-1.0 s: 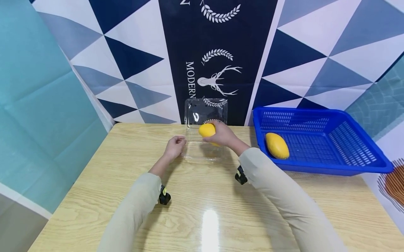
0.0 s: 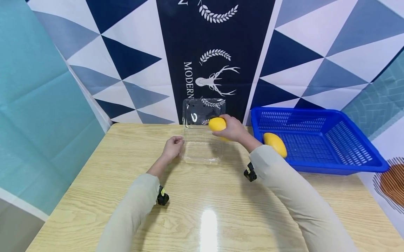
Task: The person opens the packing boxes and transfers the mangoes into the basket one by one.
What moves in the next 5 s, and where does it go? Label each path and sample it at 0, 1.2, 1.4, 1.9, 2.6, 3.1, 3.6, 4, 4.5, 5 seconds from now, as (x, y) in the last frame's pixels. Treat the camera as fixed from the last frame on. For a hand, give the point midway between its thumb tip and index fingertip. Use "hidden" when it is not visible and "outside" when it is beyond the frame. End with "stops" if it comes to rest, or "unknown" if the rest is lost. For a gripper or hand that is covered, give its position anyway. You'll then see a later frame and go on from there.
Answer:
yellow mango: (220, 128) (236, 122) (238, 121) (245, 120) (254, 119) (261, 119) (268, 120) (273, 122) (277, 123) (282, 125)
right hand: (223, 125) (240, 118) (242, 117) (249, 115) (258, 114) (264, 114) (272, 116) (277, 116) (281, 117) (286, 119)

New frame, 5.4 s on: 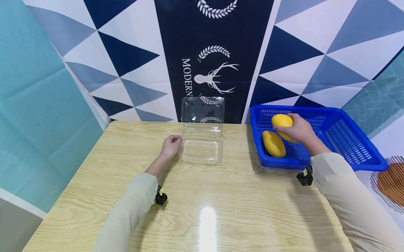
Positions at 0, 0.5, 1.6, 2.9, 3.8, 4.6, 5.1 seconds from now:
yellow mango: (285, 126) (287, 129) (291, 133) (293, 136) (295, 138) stops
right hand: (289, 119) (292, 122) (296, 126) (298, 129) (300, 130) (299, 134) (299, 134)

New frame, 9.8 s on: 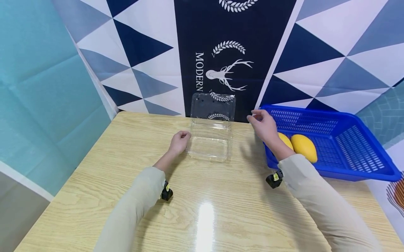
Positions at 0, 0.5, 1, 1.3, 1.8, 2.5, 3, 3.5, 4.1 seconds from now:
clear plastic clamshell box: (211, 128) (211, 129) (212, 130) (212, 134) (210, 136) (210, 138) (210, 140) (210, 142) hidden
right hand: (258, 114) (245, 120) (244, 122) (242, 122) (237, 126) (238, 126) stops

